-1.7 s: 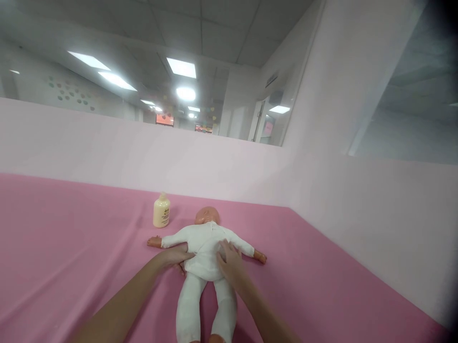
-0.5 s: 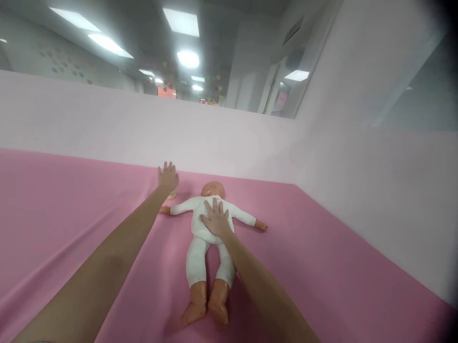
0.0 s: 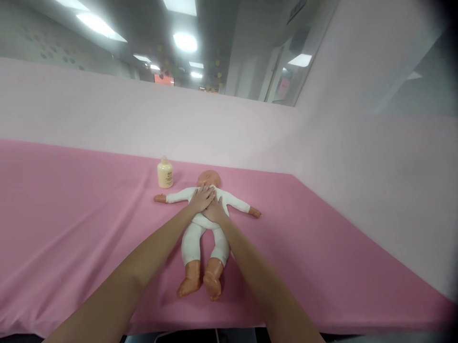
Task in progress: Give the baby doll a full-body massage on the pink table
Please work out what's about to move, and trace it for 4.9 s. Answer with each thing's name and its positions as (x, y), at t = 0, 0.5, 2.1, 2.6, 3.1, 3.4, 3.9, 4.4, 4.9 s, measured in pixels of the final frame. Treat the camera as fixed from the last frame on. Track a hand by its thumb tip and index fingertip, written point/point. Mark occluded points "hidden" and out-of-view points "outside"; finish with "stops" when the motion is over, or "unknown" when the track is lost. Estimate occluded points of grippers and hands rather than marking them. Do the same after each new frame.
left hand: (213, 194)/(213, 187) (208, 195)/(205, 185) (207, 217)/(208, 215) (208, 208)/(209, 208) unknown
right hand: (201, 203)/(203, 192) (205, 213)/(204, 203) (215, 218)/(209, 217) (214, 207)/(210, 207) (212, 198)/(211, 194) (210, 196)/(211, 195) (215, 213)/(212, 209) (217, 206)/(215, 203) (213, 196)/(215, 201)

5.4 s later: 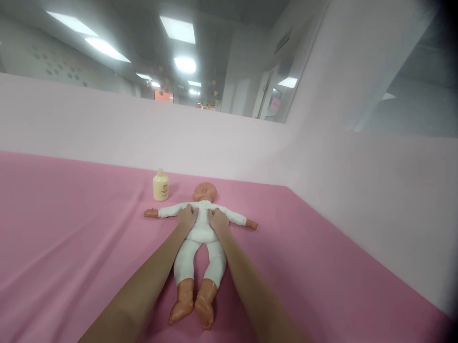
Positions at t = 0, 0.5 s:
right hand: (210, 209)/(213, 214) (210, 219)/(219, 207)

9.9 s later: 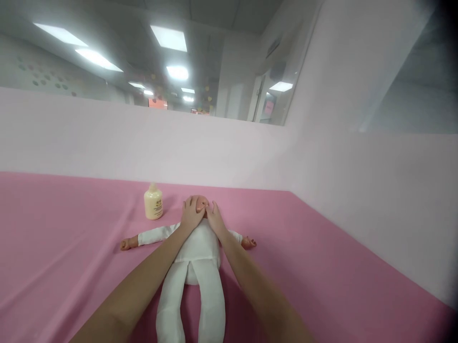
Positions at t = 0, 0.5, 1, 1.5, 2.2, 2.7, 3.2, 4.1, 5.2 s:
left hand: (203, 207)/(200, 196) (191, 204)/(188, 197) (187, 202)/(185, 195) (188, 203)/(192, 195) (188, 203)/(192, 196) (188, 202)/(192, 195) (188, 202)/(188, 195) stops
right hand: (206, 203)/(211, 198) (197, 203)/(197, 194) (196, 203)/(198, 199) (195, 204)/(196, 195) (195, 204)/(198, 194) (195, 203)/(196, 195) (196, 203)/(200, 197) unknown

